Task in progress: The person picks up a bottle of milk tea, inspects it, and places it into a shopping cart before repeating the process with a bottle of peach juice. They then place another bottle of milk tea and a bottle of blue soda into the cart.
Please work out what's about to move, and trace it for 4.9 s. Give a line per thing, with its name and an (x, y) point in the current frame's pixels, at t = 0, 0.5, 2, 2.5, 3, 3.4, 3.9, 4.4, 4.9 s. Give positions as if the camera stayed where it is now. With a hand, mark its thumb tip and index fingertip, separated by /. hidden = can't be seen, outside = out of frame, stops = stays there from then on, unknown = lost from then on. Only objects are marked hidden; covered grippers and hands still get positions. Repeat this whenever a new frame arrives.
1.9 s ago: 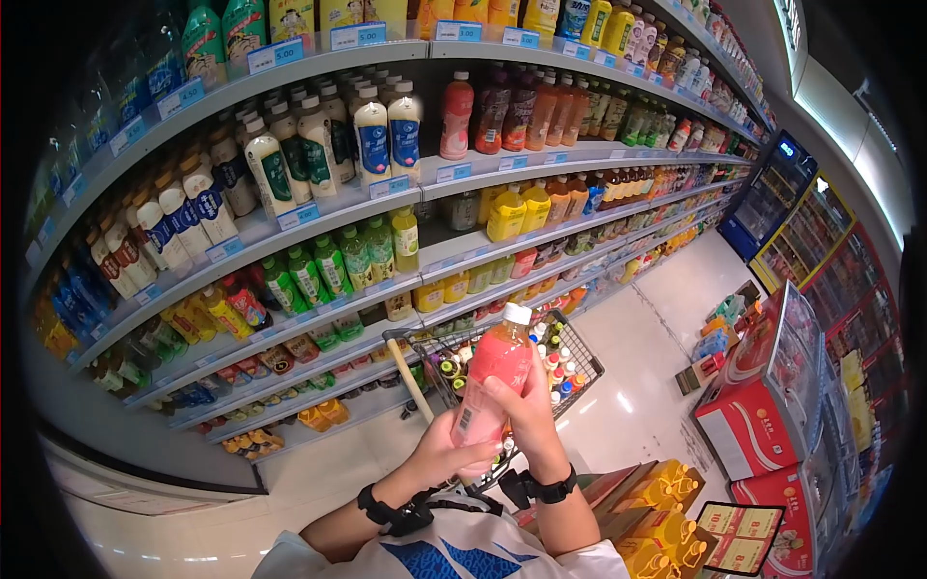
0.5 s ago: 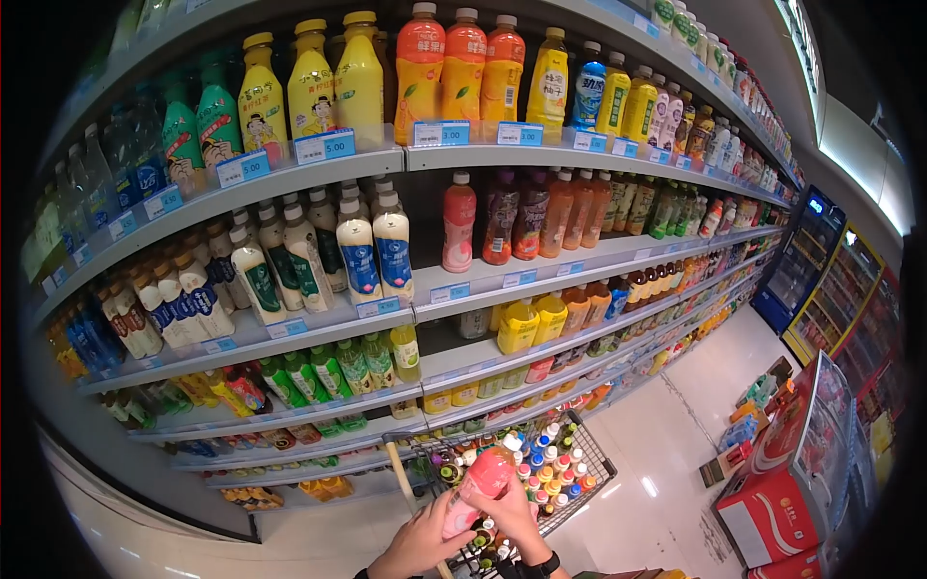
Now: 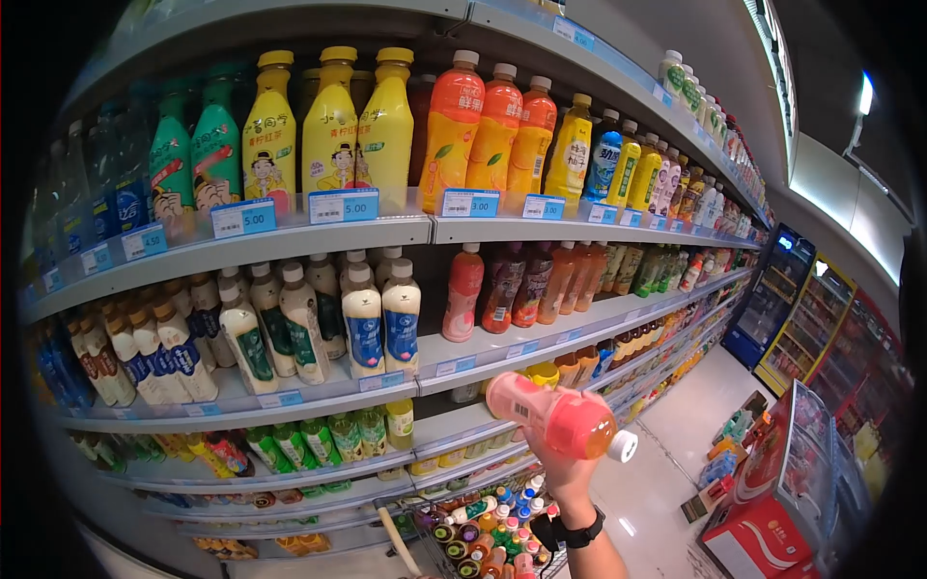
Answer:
pink peach juice bottle: (494, 440) (484, 311) (441, 305) stops
pink peach juice bottle: hidden hidden hidden (540, 566) (535, 571) (536, 568) (549, 570) outside outside

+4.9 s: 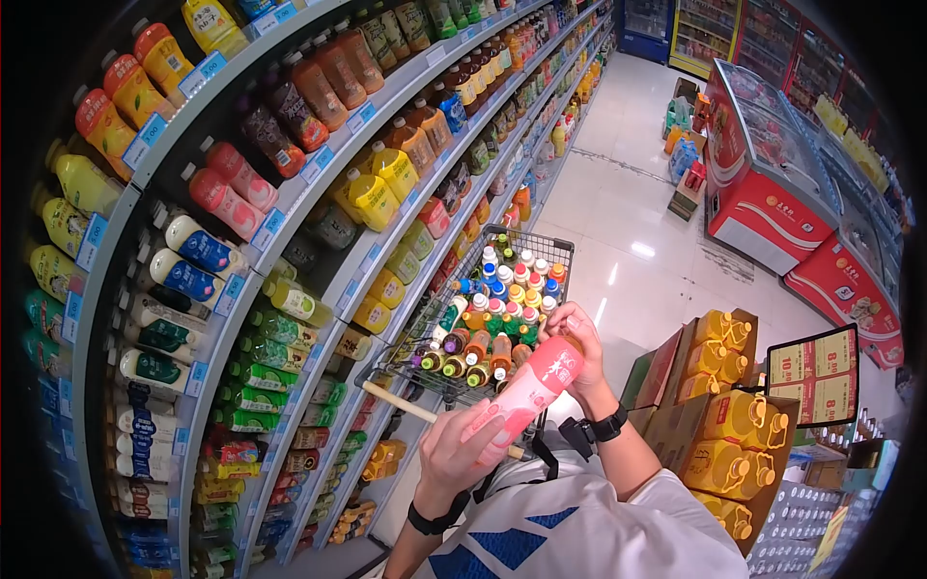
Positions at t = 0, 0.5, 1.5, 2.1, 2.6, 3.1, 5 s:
pink peach juice bottle: (527, 395) (522, 391) (510, 399) (508, 409) (494, 413) (491, 378) hidden
left hand: (503, 438)/(499, 416) (477, 408)/(509, 414) (504, 438)/(518, 417) (499, 462)/(523, 432) (477, 453)/(514, 439) (511, 427)/(493, 403) unknown
right hand: (569, 321)/(556, 329) (557, 310)/(547, 328) (518, 314)/(505, 326) (517, 320)/(512, 337) (511, 323)/(502, 342) (480, 375)/(481, 346) unknown

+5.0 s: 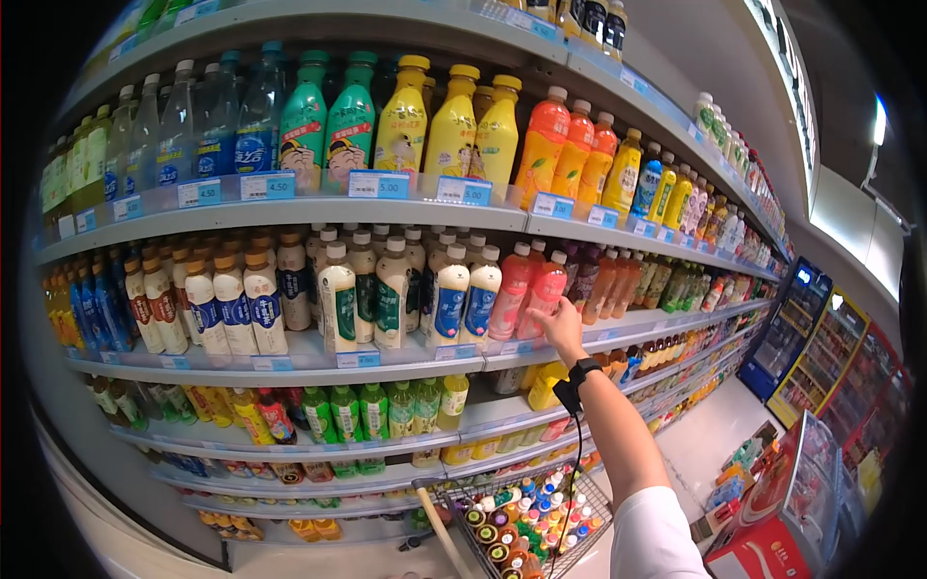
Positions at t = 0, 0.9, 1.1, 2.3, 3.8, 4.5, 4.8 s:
milk tea bottle with green label: (514, 500) (514, 500) (514, 500) (514, 500) (493, 510) (502, 504) (519, 523)

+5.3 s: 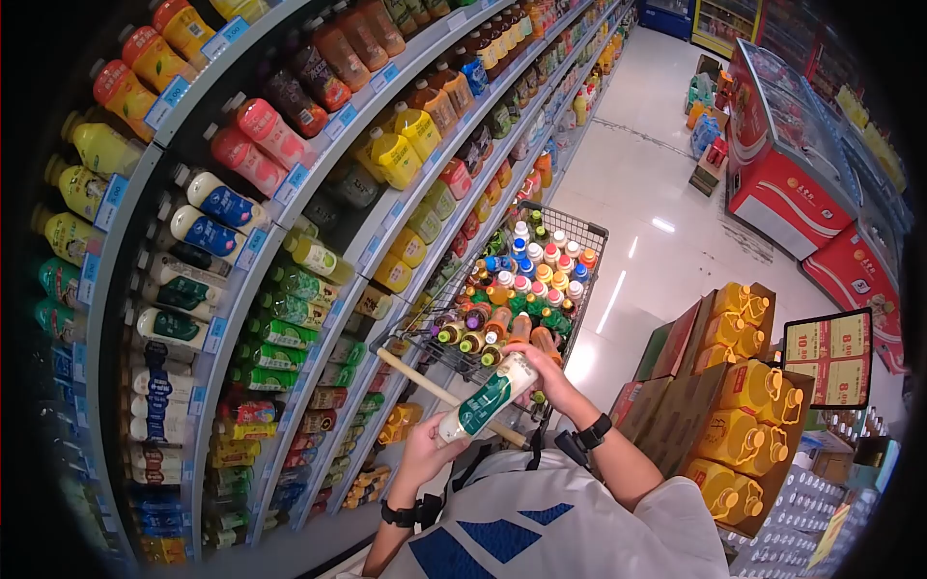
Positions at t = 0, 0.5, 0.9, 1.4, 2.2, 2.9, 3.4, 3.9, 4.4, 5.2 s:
milk tea bottle with green label: (488, 398) (424, 461) (395, 470) (335, 478) (285, 470) (272, 473) (269, 475) (292, 473) (210, 453) (155, 322)
left hand: (465, 443)/(463, 421) (355, 439)/(368, 395) (401, 428)/(373, 402) (332, 450)/(323, 421) (285, 450)/(279, 420) (247, 471)/(263, 423) (259, 467)/(246, 432) (276, 475)/(265, 439) (266, 435)/(220, 429) (188, 303)/(153, 300)
right hand: (528, 350)/(510, 351) (489, 459)/(460, 425) (453, 481)/(435, 428) (419, 491)/(421, 437) (388, 489)/(372, 431) (377, 476)/(361, 430) (375, 465)/(359, 424) (397, 459)/(378, 417) (388, 437)/(375, 399) (405, 404)/(396, 379)

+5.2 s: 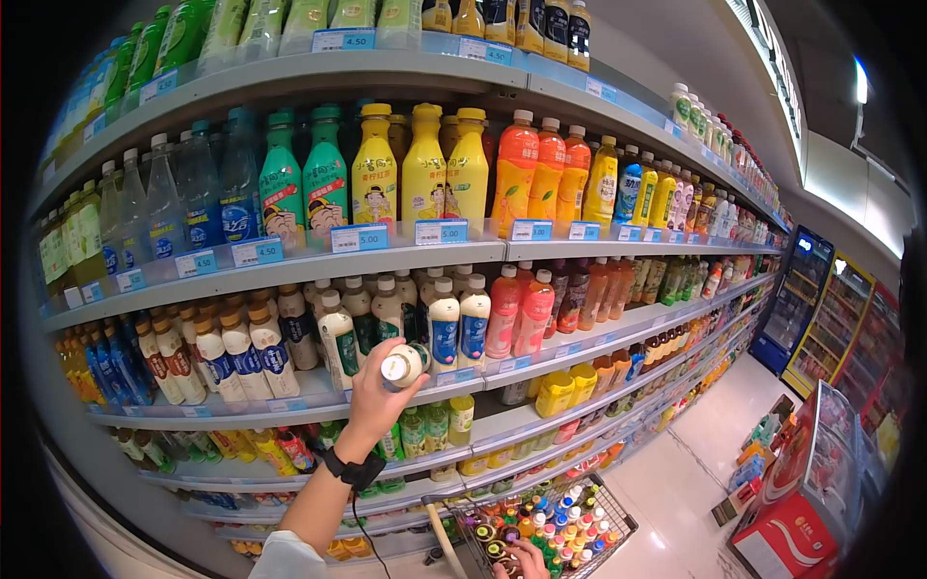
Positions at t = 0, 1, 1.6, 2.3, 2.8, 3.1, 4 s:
milk tea bottle with green label: (404, 366) (414, 326) (419, 340) (429, 339) (427, 337) (419, 333) (414, 325)
milk tea bottle with green label: (388, 311) (388, 311) (388, 311) (395, 313) (396, 325) (379, 328) (373, 326)
left hand: (424, 378)/(401, 341) (438, 326)/(407, 295) (440, 346)/(409, 307) (407, 320)/(384, 314) (398, 323)/(376, 286) (391, 324)/(366, 280) (396, 331)/(371, 296)
right hand: (500, 566)/(510, 548) (502, 562)/(513, 546) (429, 381)/(459, 336) (425, 315)/(438, 309) (421, 311)/(437, 305) (413, 302)/(430, 297) (416, 333)/(423, 308)

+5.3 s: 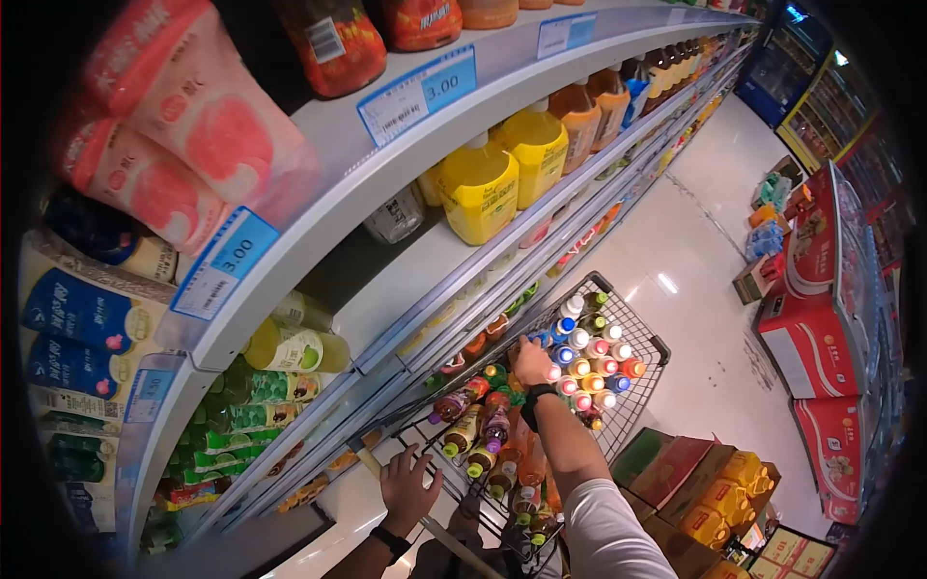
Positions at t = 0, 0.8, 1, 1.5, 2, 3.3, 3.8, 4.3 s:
blue bottle with gold cap: (539, 342) (560, 548) outside hidden hidden hidden hidden hidden
left hand: (438, 472)/(429, 459) (433, 488)/(432, 476) outside/(445, 572) unknown
right hand: (514, 355)/(524, 343) (611, 555)/(614, 558) outside unknown

